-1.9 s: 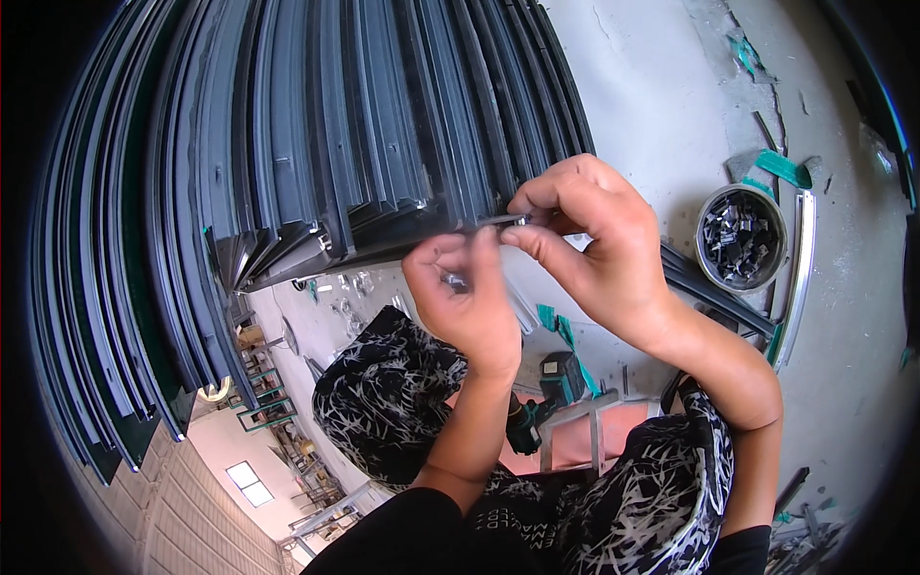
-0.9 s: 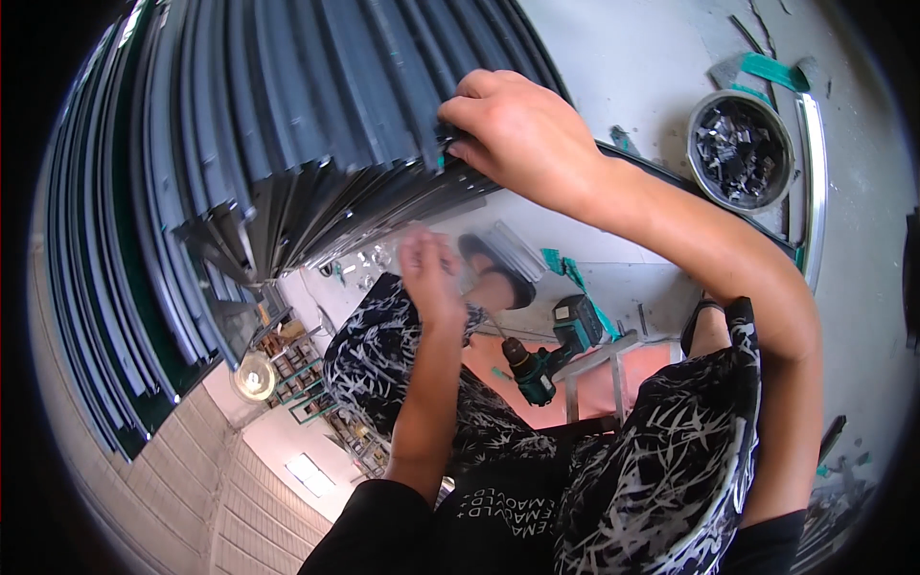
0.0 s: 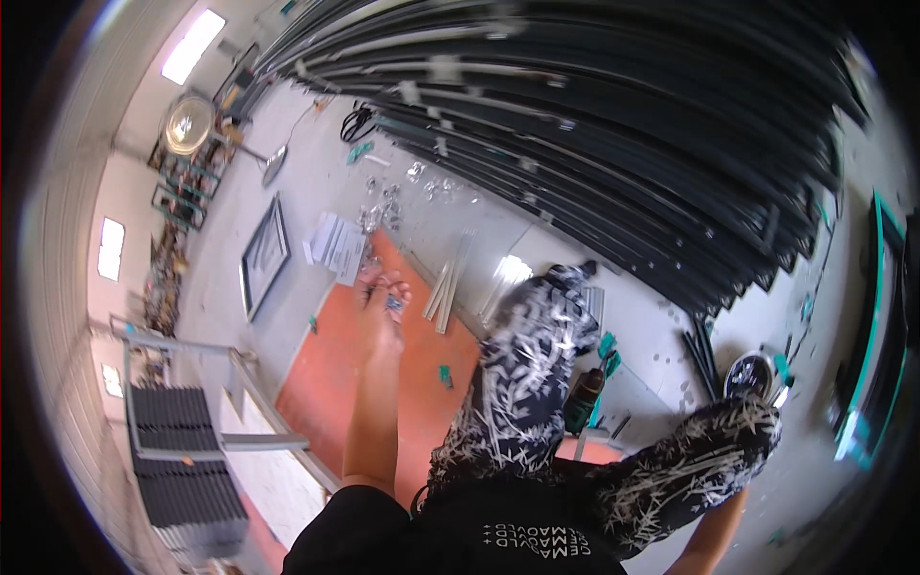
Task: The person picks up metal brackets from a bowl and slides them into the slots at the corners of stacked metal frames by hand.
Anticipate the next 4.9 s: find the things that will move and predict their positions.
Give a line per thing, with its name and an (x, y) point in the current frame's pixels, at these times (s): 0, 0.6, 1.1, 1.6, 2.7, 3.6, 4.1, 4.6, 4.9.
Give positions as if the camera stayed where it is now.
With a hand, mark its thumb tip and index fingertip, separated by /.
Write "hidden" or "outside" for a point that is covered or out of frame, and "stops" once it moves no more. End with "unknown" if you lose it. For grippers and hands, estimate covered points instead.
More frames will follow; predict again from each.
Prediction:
long silver metal strip: (438, 292) (438, 292) (467, 276) (452, 293) (831, 372) (784, 305) (807, 323) (793, 329) (806, 325)
left hand: (387, 281)/(384, 269) (457, 329)/(449, 326) (459, 323)/(456, 325) (358, 355)/(362, 347) (729, 299)/(725, 288) (742, 279)/(729, 264) (738, 275)/(725, 261) (723, 264)/(710, 256) (636, 207)/(630, 213)
right hand: (755, 392)/(751, 389) (728, 494)/(727, 492) (746, 524)/(747, 519) (753, 448)/(757, 433) (791, 325)/(794, 331) (779, 312)/(780, 312) (782, 313)/(780, 309) (761, 303)/(762, 301) (811, 332)/(815, 330)

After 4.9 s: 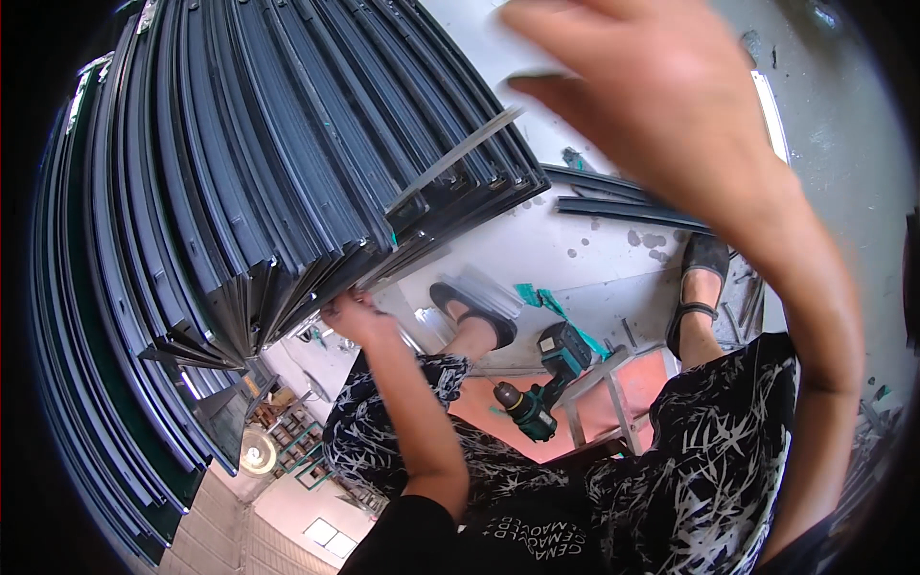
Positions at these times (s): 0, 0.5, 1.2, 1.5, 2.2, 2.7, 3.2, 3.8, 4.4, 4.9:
round metal bowl of brackets: (670, 170) (670, 170) (670, 170) (670, 170) (682, 150) (527, 510) (472, 512) (470, 475) (489, 483) (484, 481)
small metal bracket: hidden (500, 266) (611, 211) (711, 161) hidden hidden hidden hidden hidden hidden
left hand: (328, 278)/(333, 288) (453, 256)/(482, 230) (547, 255)/(557, 236) (586, 266)/(596, 260) (590, 262)/(600, 256) (533, 469)/(522, 401) (511, 487)/(503, 455) (496, 486)/(493, 453) (505, 492)/(507, 458) (500, 489)/(505, 459)
right hand: (544, 76)/(541, 57) (547, 277)/(531, 245) (611, 214)/(619, 206) (709, 170)/(716, 165) (722, 169)/(721, 168) (695, 444)/(706, 404) (517, 502)/(493, 478) (509, 530)/(485, 513) (504, 486)/(468, 469) (466, 514)/(441, 484)

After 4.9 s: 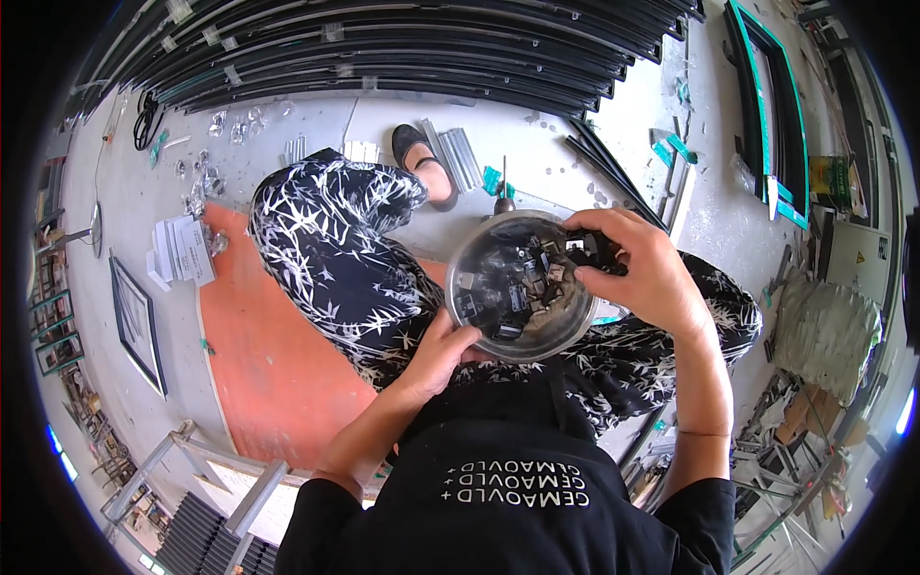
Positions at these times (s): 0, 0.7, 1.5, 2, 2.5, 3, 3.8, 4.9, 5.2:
small metal bracket: hidden hidden hidden (549, 269) (580, 261) (589, 275) (607, 302) hidden hidden
right hand: (582, 276)/(573, 227) (557, 286)/(554, 284) (526, 296)/(536, 280) (545, 278)/(546, 257) (585, 271)/(566, 245) (526, 293)/(535, 283) (603, 320)/(581, 309) (536, 286)/(534, 280) (523, 303)/(519, 295)

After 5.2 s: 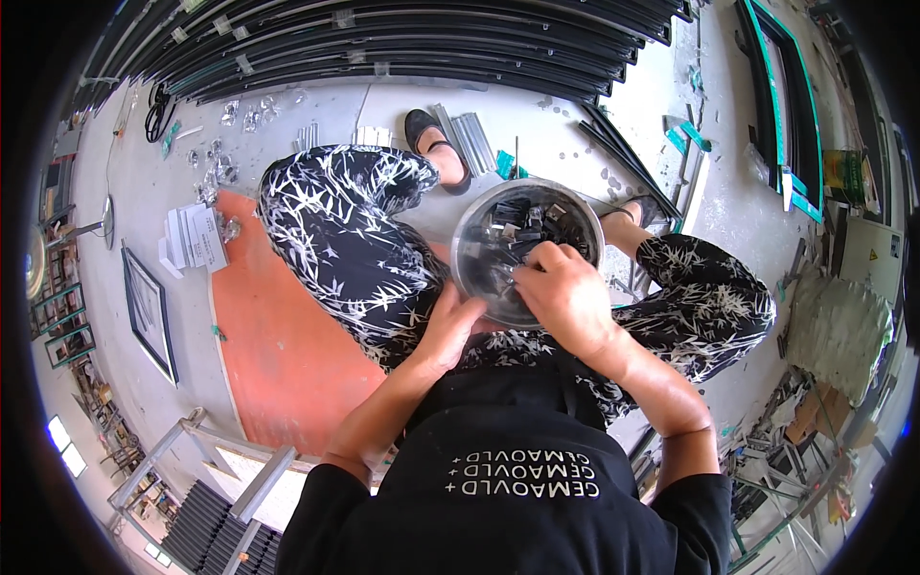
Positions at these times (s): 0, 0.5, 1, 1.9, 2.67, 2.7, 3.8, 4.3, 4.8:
right hand: (532, 284)/(527, 275) (534, 262)/(530, 244) (579, 240)/(561, 227) (501, 283)/(499, 258) (568, 298)/(575, 282) (570, 296)/(579, 284) (531, 269)/(528, 237) (543, 284)/(545, 250) (507, 315)/(506, 274)

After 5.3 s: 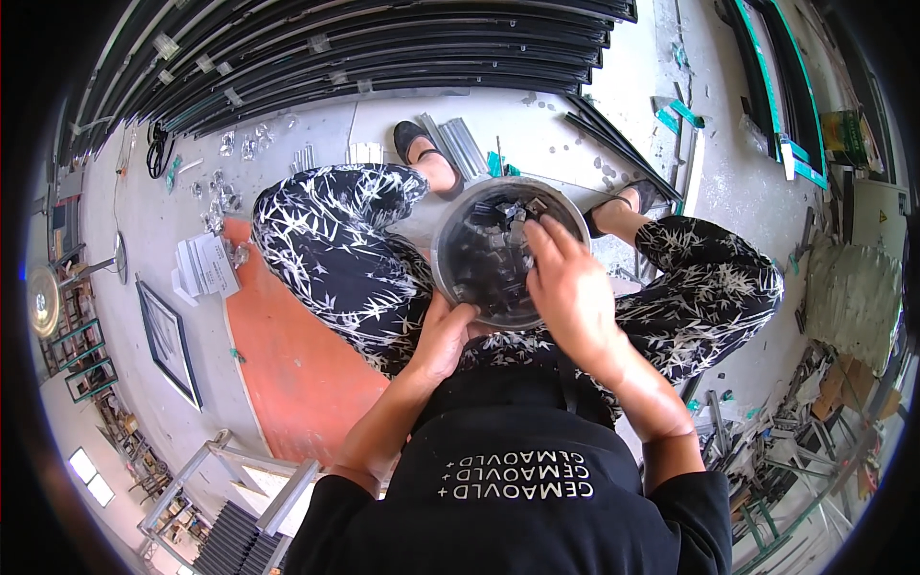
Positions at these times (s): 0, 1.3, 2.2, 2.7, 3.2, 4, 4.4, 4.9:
round metal bowl of brackets: (509, 253) (506, 248) (550, 226) (567, 235) (569, 231) (569, 227) (586, 237) (582, 238)
small metal bracket: hidden (578, 253) (670, 175) (673, 171) (656, 164) (653, 178) (663, 189) (608, 114)
left hand: (474, 307)/(471, 268) (471, 302)/(466, 264) (511, 275)/(508, 242) (534, 278)/(528, 247) (539, 268)/(536, 246) (543, 263)/(541, 240) (555, 264)/(555, 243) (550, 267)/(548, 236)
right hand: (536, 267)/(532, 227) (565, 254)/(562, 235) (675, 193)/(659, 158) (681, 180)/(667, 160) (667, 177)/(657, 160) (658, 167)/(659, 168) (661, 179)/(662, 179) (612, 120)/(613, 108)

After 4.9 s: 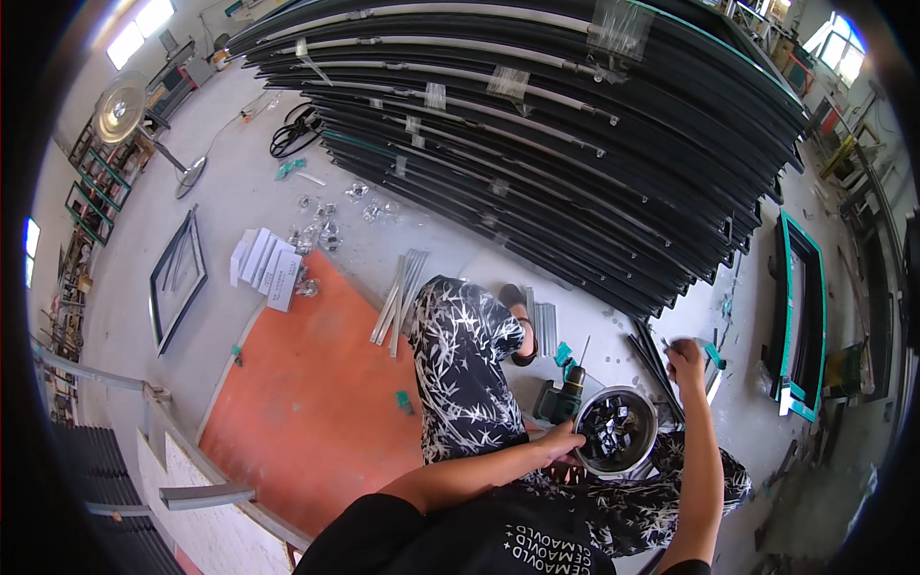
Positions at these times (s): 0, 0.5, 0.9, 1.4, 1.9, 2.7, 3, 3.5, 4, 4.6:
round metal bowl of brackets: (614, 430) (614, 430) (615, 438) (616, 433) (612, 428) (609, 431) (603, 432) (585, 427) stops
small metal bracket: (667, 346) (659, 256) (667, 254) (638, 237) (661, 234) (658, 297) (674, 317) (701, 297) hidden hidden
left hand: (584, 443)/(587, 421) (584, 442)/(583, 416) (583, 449)/(582, 419) (584, 443)/(583, 413) (584, 439)/(581, 410) (579, 445)/(576, 416) (570, 445)/(571, 415) (557, 441)/(556, 418) stops
right hand: (668, 351)/(672, 343) (656, 261)/(655, 259) (670, 263)/(672, 257) (638, 242)/(643, 236) (663, 240)/(664, 238) (658, 297)/(664, 288) (676, 324)/(677, 321) (701, 300)/(705, 299) (689, 277)/(695, 282) (686, 272)/(695, 282)

